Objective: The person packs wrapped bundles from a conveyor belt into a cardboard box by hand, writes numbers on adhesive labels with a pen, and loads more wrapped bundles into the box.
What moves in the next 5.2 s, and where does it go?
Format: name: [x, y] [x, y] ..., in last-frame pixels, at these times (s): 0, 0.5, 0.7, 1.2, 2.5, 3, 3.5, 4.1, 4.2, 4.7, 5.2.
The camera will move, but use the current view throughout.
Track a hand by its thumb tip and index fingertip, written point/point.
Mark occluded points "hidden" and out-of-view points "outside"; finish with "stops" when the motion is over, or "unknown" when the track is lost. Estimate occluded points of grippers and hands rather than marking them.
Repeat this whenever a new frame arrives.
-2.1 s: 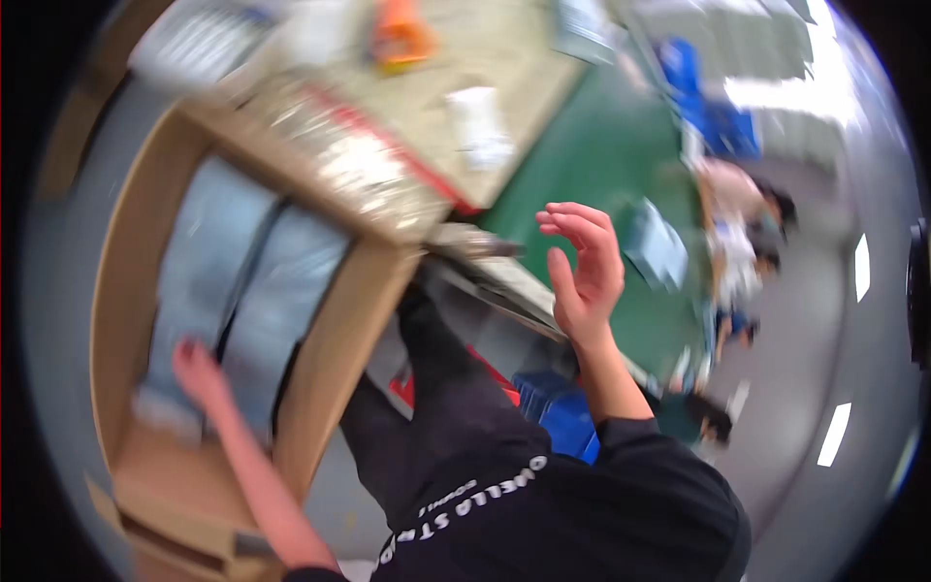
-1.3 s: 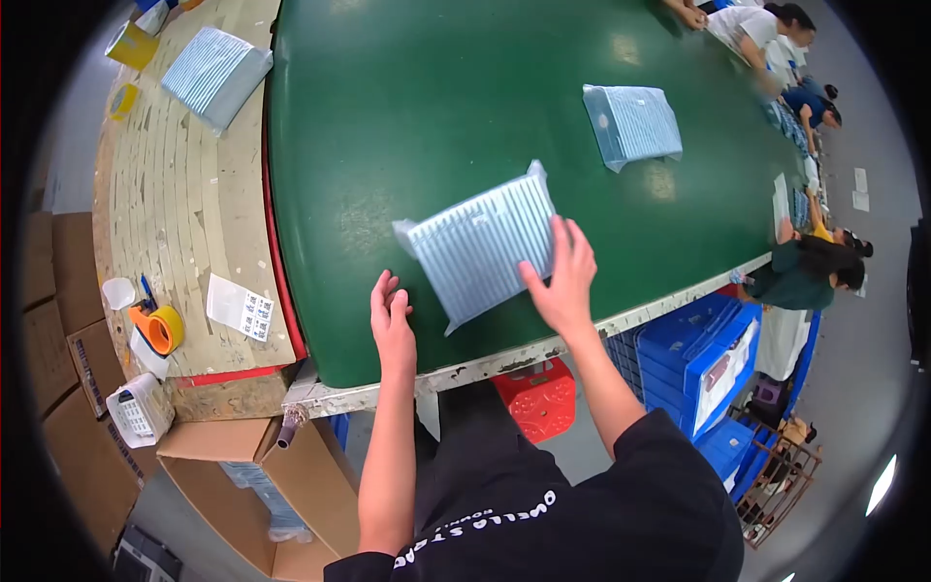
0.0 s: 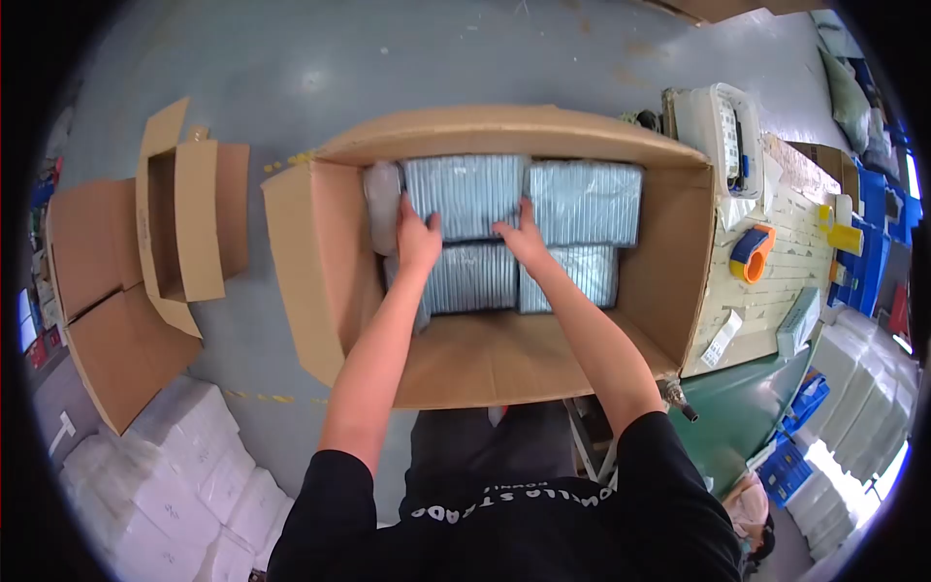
plastic-wrapped light blue bundle: [688, 500] [688, 500] [688, 500] [693, 493] [573, 296] [589, 283] [594, 290] stops
plastic-wrapped light blue bundle: [797, 323] [797, 323] [797, 323] [797, 323] [797, 323] [797, 323] [803, 321] [767, 332] [750, 329] [752, 373] [510, 303]
left hand: [434, 214]/[405, 193] [502, 281]/[512, 249] [595, 349]/[608, 349] [710, 484]/[714, 484] [539, 334]/[522, 296] [539, 295]/[528, 267] [613, 335]/[616, 339] [792, 317]/[801, 299] [778, 308]/[779, 284] [770, 380]/[772, 339] [470, 296]/[447, 273]
right hand: [489, 226]/[516, 195] [718, 355]/[723, 329] [763, 448]/[776, 440] [696, 482]/[707, 495] [617, 312]/[644, 275] [650, 295]/[657, 267] [795, 335]/[811, 341] [758, 364]/[777, 367] [756, 362]/[765, 371] [768, 396]/[775, 380] [567, 305]/[593, 263]

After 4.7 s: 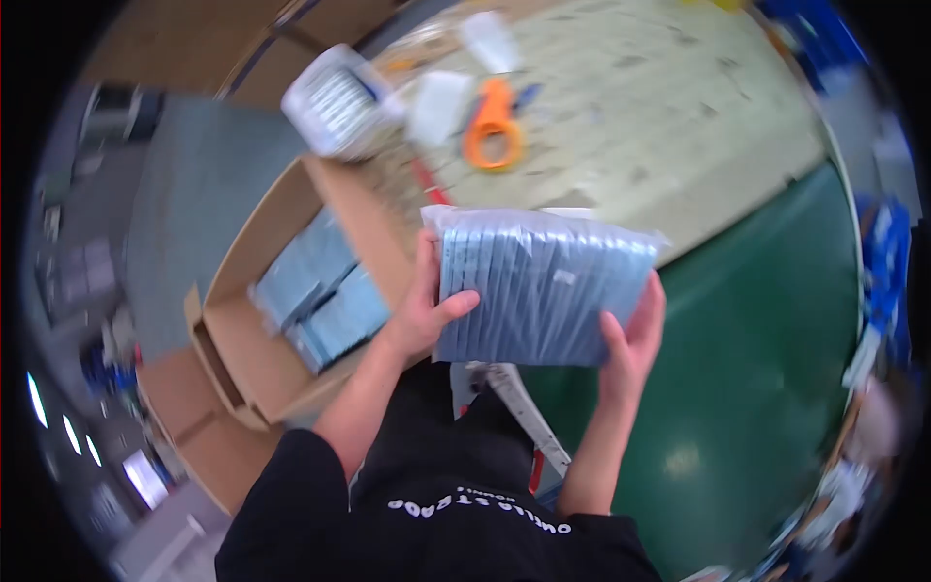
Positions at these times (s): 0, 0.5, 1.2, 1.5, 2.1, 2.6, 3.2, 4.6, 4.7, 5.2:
plastic-wrapped light blue bundle: [541, 288] [300, 335] [322, 331] stops
full sheet of white printed labels: [340, 105] [340, 105] [340, 105] [340, 105] [340, 105] [340, 105] [340, 105] [341, 109] [339, 106] [550, 203]
left hand: [474, 296]/[453, 230] [267, 342]/[267, 333] [309, 347]/[288, 332] [300, 373]/[293, 356] [543, 499]/[544, 502] [535, 511]/[531, 508] [518, 406]/[531, 407] [327, 100]/[326, 91] [314, 90]/[312, 83] [512, 247]/[525, 217]
right hand: [600, 312]/[642, 268] [297, 324]/[294, 290] [322, 339]/[331, 312] [316, 383]/[314, 369] [525, 534]/[523, 529] [416, 470]/[414, 464] [594, 510]/[593, 506] [605, 286]/[600, 278] [610, 280]/[605, 273] [555, 239]/[549, 217]

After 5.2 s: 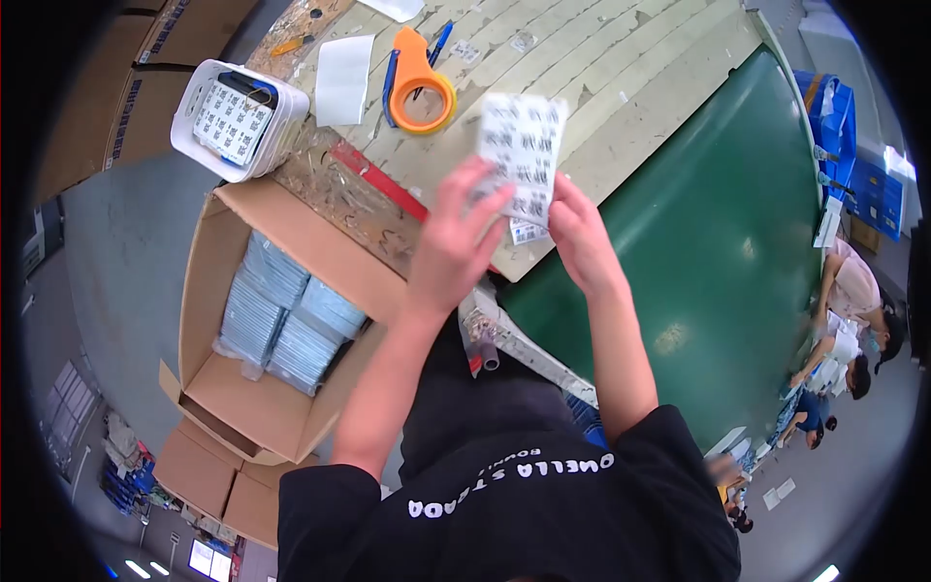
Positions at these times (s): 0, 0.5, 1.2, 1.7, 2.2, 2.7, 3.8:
blue and black marker pen: [439, 45] [439, 45] [445, 57] [584, 109] [603, 194] [651, 187] [529, 130]
blue pen cap: hidden hidden hidden [551, 144] [562, 228] [540, 95] [536, 73]
left hand: [495, 220]/[504, 186] [499, 178]/[481, 145] [495, 181]/[495, 138] [514, 173]/[505, 148] [566, 227]/[548, 227] [536, 109]/[531, 102] [482, 175]/[489, 140]
right hand: [543, 202]/[524, 175] [534, 178]/[542, 168] [462, 49]/[455, 46] [564, 123]/[564, 113] [597, 191]/[585, 201] [645, 170]/[646, 177] [501, 119]/[514, 123]

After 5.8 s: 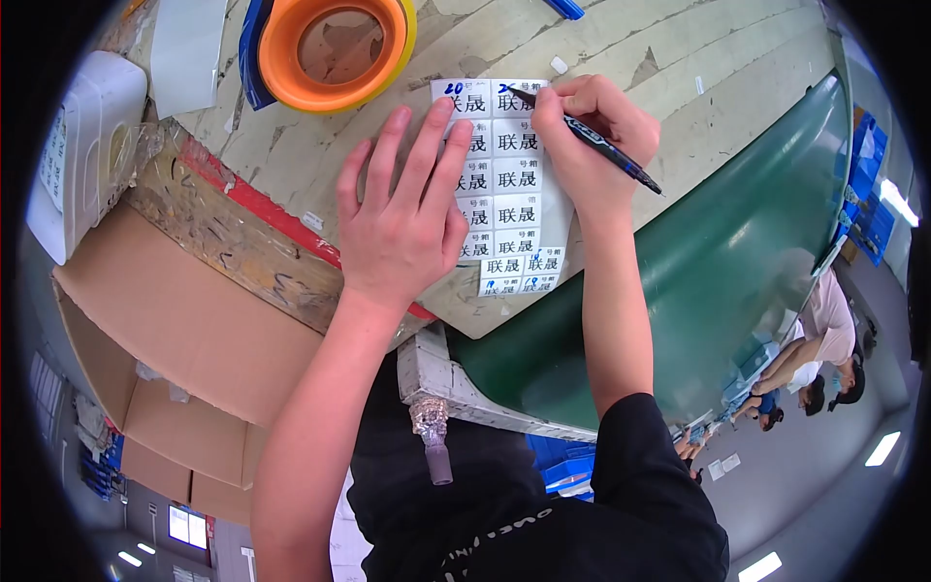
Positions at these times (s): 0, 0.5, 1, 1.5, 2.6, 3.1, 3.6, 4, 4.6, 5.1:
blue and black marker pen: [586, 138] [553, 177] [530, 176] [595, 173] [607, 174] [537, 193] [532, 197] [538, 193] [591, 205] [580, 197]
left hand: [436, 196]/[461, 126] [438, 195]/[463, 152] [446, 200]/[467, 164] [435, 200]/[471, 157] [445, 196]/[469, 163] [462, 208]/[469, 181] unknown
right hand: [543, 93]/[569, 117] [499, 139]/[528, 150] [478, 139]/[508, 152] [541, 135]/[565, 156] [570, 129]/[589, 155] [487, 167]/[510, 169] [486, 162]/[512, 174] [494, 159]/[520, 175] [548, 166]/[575, 190] [539, 163]/[566, 182]

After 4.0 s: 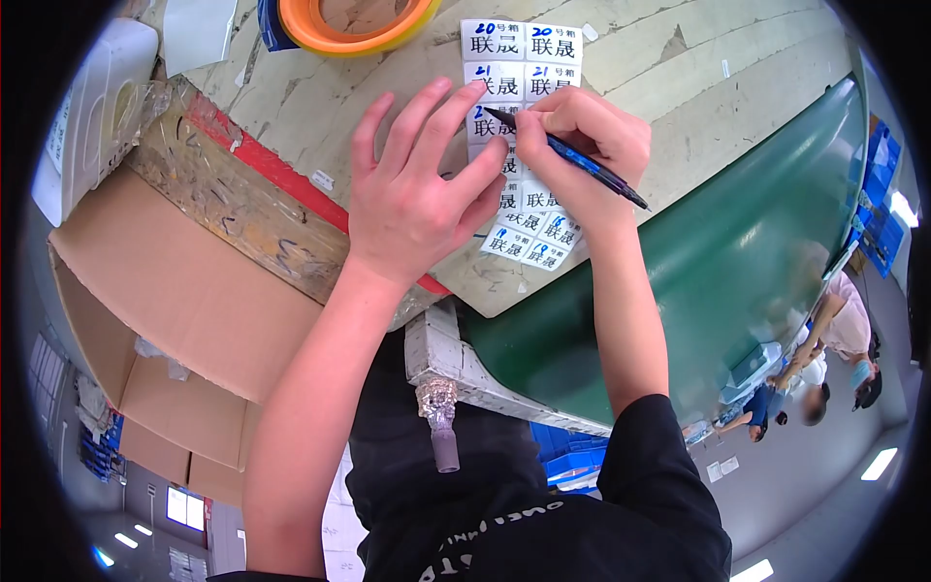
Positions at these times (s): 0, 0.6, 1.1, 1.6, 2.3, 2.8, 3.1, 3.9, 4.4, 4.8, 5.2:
blue and black marker pen: [567, 156] [622, 172] [609, 165] [621, 164] [620, 169] [583, 181] [570, 182] [572, 187] [578, 188] [643, 174] [611, 175]
left hand: [483, 170]/[495, 142] [484, 171]/[496, 144] [483, 171]/[499, 144] [483, 171]/[498, 144] [482, 169]/[500, 143] [492, 182]/[494, 161] [494, 185]/[497, 164] [493, 185]/[497, 163] [494, 186]/[498, 164] [485, 177]/[499, 156] [485, 176]/[506, 152]
right hand: [522, 119]/[549, 135] [578, 129]/[606, 155] [568, 127]/[595, 148] [583, 122]/[606, 148] [586, 126]/[609, 154] [538, 155]/[558, 151] [526, 149]/[549, 162] [530, 149]/[551, 164] [538, 147]/[562, 167] [606, 136]/[619, 132] [573, 139]/[596, 154]

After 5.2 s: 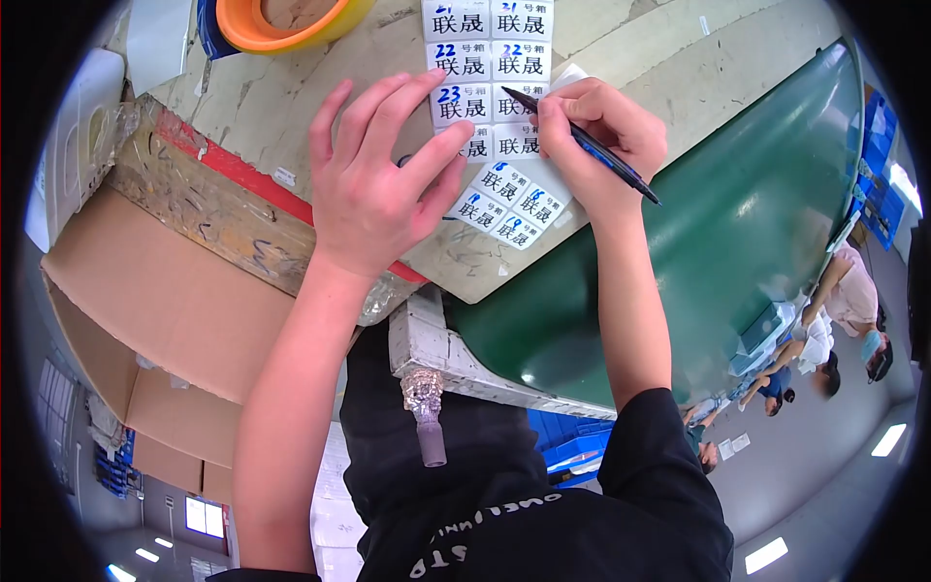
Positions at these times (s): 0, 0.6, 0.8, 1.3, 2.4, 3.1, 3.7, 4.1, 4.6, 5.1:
full sheet of white printed labels: [490, 61] [490, 61] [490, 61] [490, 61] [490, 61] [490, 61] [496, 46] [476, 38] [455, 38] [455, 38]
blue and black marker pen: [582, 141] [586, 145] [590, 140] [595, 145] [536, 167] [549, 165] [679, 169] [718, 249] [543, 173] [536, 175]
right hand: [537, 107]/[563, 120] [548, 106]/[572, 126] [552, 100]/[582, 128] [559, 102]/[577, 123] [489, 136]/[518, 148] [499, 131]/[529, 145] [684, 141]/[672, 148] [702, 222]/[706, 218] [502, 136]/[520, 147] [497, 133]/[518, 149]

